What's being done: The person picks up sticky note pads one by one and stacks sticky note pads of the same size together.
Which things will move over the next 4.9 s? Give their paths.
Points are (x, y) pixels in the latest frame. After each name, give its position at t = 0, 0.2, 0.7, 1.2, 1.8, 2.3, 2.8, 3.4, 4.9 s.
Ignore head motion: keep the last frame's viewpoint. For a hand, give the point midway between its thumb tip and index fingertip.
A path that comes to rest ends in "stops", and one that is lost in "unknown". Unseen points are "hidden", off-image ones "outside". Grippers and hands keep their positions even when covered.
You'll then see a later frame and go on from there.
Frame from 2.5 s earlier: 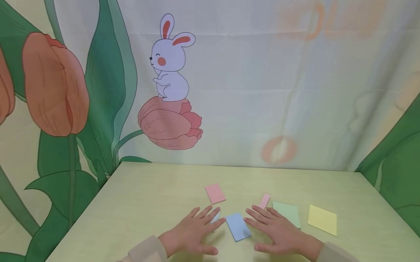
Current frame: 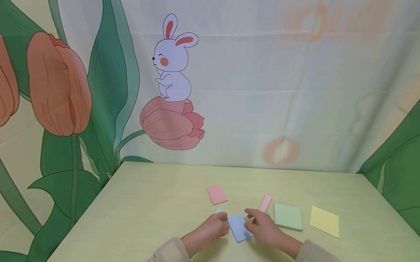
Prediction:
wide blue sticky note pad: (240, 228) (240, 228) (240, 228) (241, 228) (240, 231) (240, 235) (238, 238) (237, 239) (237, 242)
left hand: (222, 212) (220, 212) (221, 215) (223, 216) (223, 216) (223, 219) (223, 220) (222, 220) (206, 203)
right hand: (236, 207) (238, 208) (239, 210) (238, 213) (240, 216) (239, 219) (238, 221) (237, 222) (219, 203)

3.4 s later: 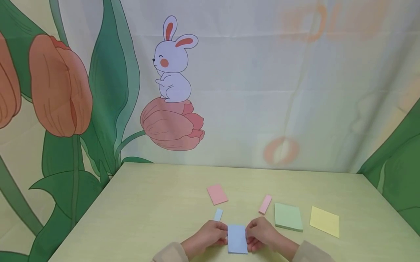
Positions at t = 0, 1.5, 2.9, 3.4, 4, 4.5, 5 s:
narrow blue sticky note pad: (218, 217) (218, 217) (214, 226) (214, 228) (214, 229) (212, 233) (212, 237)
left hand: (222, 220) (206, 204) (206, 214) (205, 215) (205, 218) (205, 222) (204, 226)
right hand: (237, 222) (220, 203) (214, 212) (213, 215) (212, 218) (210, 222) (208, 225)

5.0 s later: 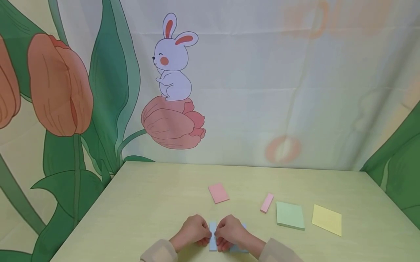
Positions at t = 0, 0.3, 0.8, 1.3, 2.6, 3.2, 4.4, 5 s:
right hand: (210, 224) (210, 226) (223, 222) (242, 207) (255, 198) stops

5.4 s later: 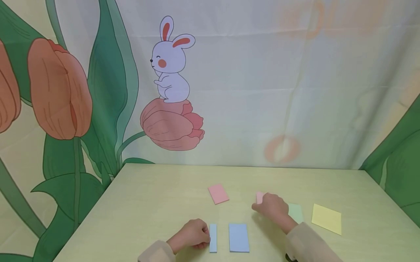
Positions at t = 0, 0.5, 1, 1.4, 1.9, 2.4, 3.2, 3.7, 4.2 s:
narrow pink sticky note pad: (260, 199) (255, 203) (248, 206) (241, 209) (234, 212) (228, 217) (220, 227) (218, 231) (217, 232)
right hand: (250, 199) (246, 203) (241, 207) (236, 210) (232, 214) (226, 217) (220, 225) (217, 228) (216, 229)

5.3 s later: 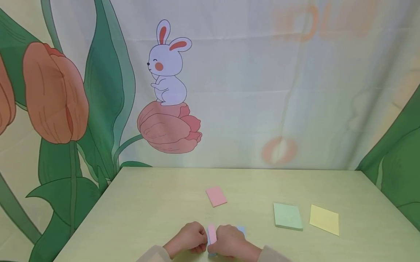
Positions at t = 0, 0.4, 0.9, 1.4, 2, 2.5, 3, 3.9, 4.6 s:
left hand: (202, 230) (202, 231) (202, 230) (204, 226) (204, 227) (204, 227) (205, 228) (207, 230) (205, 217)
right hand: (212, 235) (210, 237) (212, 233) (211, 222) (209, 223) (209, 224) (209, 224) (210, 219) (214, 206)

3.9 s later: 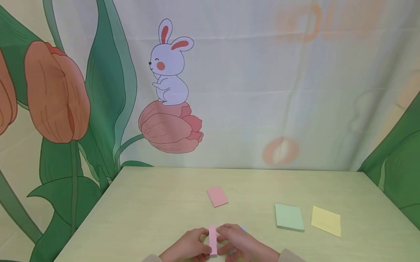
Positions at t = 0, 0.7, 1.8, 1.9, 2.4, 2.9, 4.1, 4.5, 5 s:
left hand: (208, 230) (206, 217) (199, 202) (200, 202) (201, 204) (213, 205) (227, 229) (227, 232) (227, 235)
right hand: (212, 219) (215, 206) (219, 194) (219, 193) (219, 197) (221, 196) (218, 195) (215, 197) (216, 199)

